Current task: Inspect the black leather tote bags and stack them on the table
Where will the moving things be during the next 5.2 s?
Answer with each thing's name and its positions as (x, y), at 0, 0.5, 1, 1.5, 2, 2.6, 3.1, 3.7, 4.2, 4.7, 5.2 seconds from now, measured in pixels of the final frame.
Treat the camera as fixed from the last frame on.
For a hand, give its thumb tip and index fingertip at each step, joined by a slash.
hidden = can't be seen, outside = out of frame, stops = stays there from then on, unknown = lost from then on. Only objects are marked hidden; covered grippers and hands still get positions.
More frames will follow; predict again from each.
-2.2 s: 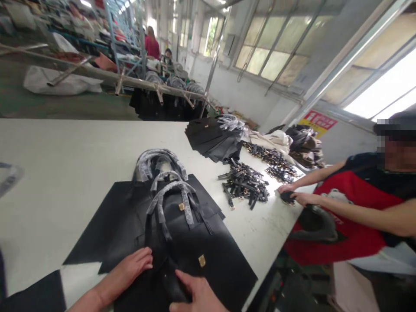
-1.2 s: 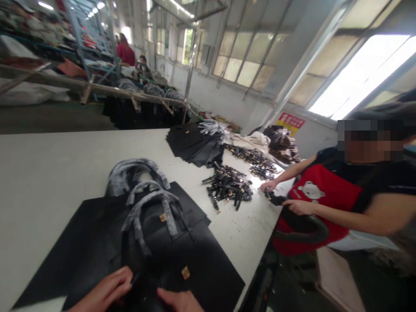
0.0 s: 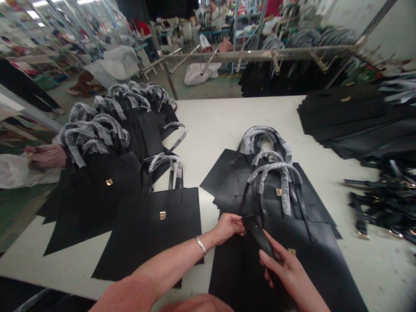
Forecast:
black electric thread trimmer: (263, 247) (268, 242) (276, 245) (275, 260) (290, 249) (358, 291) (335, 283) (305, 260) (303, 251) outside outside
black leather tote panel with gold clasp: (289, 269) (290, 263) (291, 265) (305, 278) (300, 278) (298, 276) (304, 287) (296, 282) (307, 275) (314, 289) (321, 303)
left hand: (249, 230)/(248, 227) (254, 236)/(251, 230) (257, 236)/(254, 235) (258, 239)/(257, 239) (273, 242)/(269, 241) (265, 238)/(264, 232) (269, 236)/(265, 230) (274, 244)/(270, 236) (278, 245)/(272, 234) unknown
right hand: (259, 246)/(261, 230) (266, 242)/(271, 227) (273, 248)/(275, 233) (272, 256)/(271, 237) (296, 263)/(295, 232) (345, 253)/(334, 242) (339, 284)/(325, 262) (302, 254)/(298, 237) (306, 263)/(303, 234) outside outside

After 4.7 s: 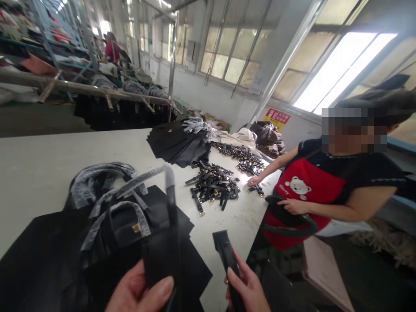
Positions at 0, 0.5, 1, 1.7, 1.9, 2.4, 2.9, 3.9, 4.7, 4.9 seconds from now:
black electric thread trimmer: (229, 264) (239, 280) (229, 278) (190, 300) (181, 294) (193, 268) outside hidden hidden hidden
black leather tote panel with gold clasp: (183, 307) (194, 310) (195, 309) (203, 303) (204, 300) (202, 301) (196, 306) (191, 308) outside outside
right hand: (229, 265)/(231, 249) (237, 273)/(240, 265) (219, 266)/(221, 259) (184, 302)/(188, 280) (173, 297)/(179, 275) (187, 272)/(196, 249) (270, 310)/(275, 298) unknown

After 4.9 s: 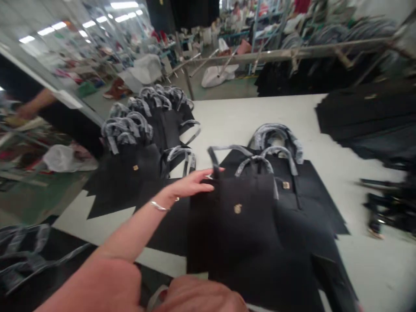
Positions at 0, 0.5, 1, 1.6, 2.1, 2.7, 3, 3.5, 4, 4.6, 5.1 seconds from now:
black electric thread trimmer: hidden (315, 270) (296, 247) (323, 248) (322, 244) (344, 260) (316, 268) (294, 250) (320, 256) (312, 276) (316, 277)
black leather tote panel with gold clasp: (237, 234) (179, 214) stops
black leather tote panel with gold clasp: (296, 256) (257, 254) (260, 255) (262, 258) (263, 256) (281, 278) (306, 295) (307, 280) (306, 282) (315, 287) (319, 294)
left hand: (217, 191)/(225, 172) (237, 210)/(241, 205) (269, 251)/(274, 238) (268, 249)/(275, 238) (267, 248)/(276, 237) (290, 263)/(300, 253) (313, 285)/(318, 277) (278, 273)/(286, 262) (276, 259)/(285, 251) (283, 225)/(281, 222) (288, 226)/(282, 230)

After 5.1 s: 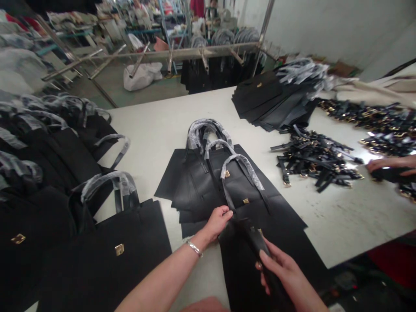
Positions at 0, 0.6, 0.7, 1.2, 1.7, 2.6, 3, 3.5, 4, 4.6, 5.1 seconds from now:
black electric thread trimmer: (259, 250) (263, 242) (259, 251) (261, 250) (263, 258) (260, 260) (257, 261) (250, 252) (247, 244) (232, 247) (222, 239)
black leather tote panel with gold clasp: (268, 256) (268, 254) (267, 255) (269, 255) (269, 257) (269, 257) (268, 256) (268, 255) (267, 252) (267, 249) (266, 246)
left hand: (234, 212)/(231, 218) (235, 211)/(234, 215) (234, 211)/(234, 214) (234, 222)/(236, 224) (232, 223)/(236, 223) (231, 222)/(236, 224) (230, 214)/(232, 218) (227, 218)/(230, 215) (229, 227)/(231, 213) (237, 271)/(242, 268) (237, 271)/(244, 264)
right hand: (260, 246)/(257, 233) (261, 242)/(259, 229) (258, 246)/(255, 232) (261, 255)/(262, 240) (260, 262)/(263, 245) (259, 268)/(264, 249) (255, 271)/(259, 250) (245, 247)/(247, 234) (246, 244)/(249, 231) (225, 245)/(228, 231) (221, 243)/(224, 226)

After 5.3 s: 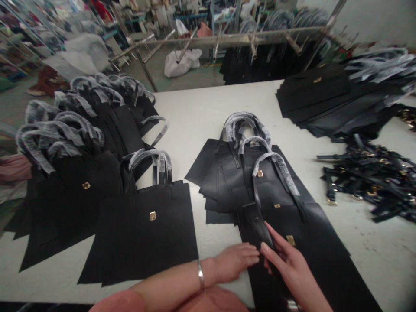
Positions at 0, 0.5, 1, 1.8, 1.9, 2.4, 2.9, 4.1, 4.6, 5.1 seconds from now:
black electric thread trimmer: (261, 234) (258, 248) (260, 247) (251, 235) (246, 228) (315, 269) (371, 301) hidden hidden outside
black leather tote panel with gold clasp: (297, 260) (297, 262) (297, 260) (296, 253) (296, 254) (294, 262) (297, 260) (310, 255) outside (305, 269)
left hand: (251, 262)/(262, 259) (243, 221)/(240, 221) (239, 203)/(239, 209) (244, 250)/(248, 248) (244, 250)/(247, 249) (249, 230)/(253, 226) (287, 226)/(294, 218) (314, 211)/(313, 207) (411, 261)/(392, 270) (286, 257)/(297, 249)
right hand: (260, 242)/(262, 224) (259, 256)/(259, 239) (260, 253)/(261, 238) (250, 239)/(252, 227) (246, 232)/(249, 219) (316, 274)/(319, 261) (362, 278)/(361, 277) unknown

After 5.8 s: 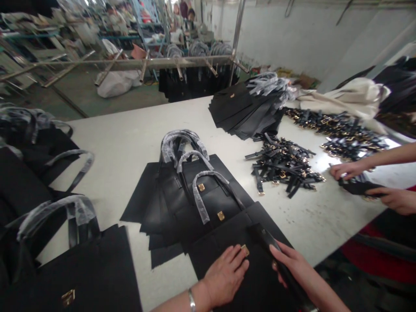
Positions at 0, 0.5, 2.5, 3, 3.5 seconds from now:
black electric thread trimmer: (273, 253) (250, 267) hidden hidden hidden
black leather tote panel with gold clasp: (250, 269) (238, 281) (282, 209) stops
short black strap with gold buckle: hidden hidden (253, 172) (259, 181) (280, 220)
left hand: (240, 278)/(249, 264) (242, 290)/(247, 284) (247, 184)/(247, 180) (257, 195)/(255, 187) (275, 220)/(273, 220)
right hand: (267, 242)/(264, 236) (250, 271)/(250, 253) unknown

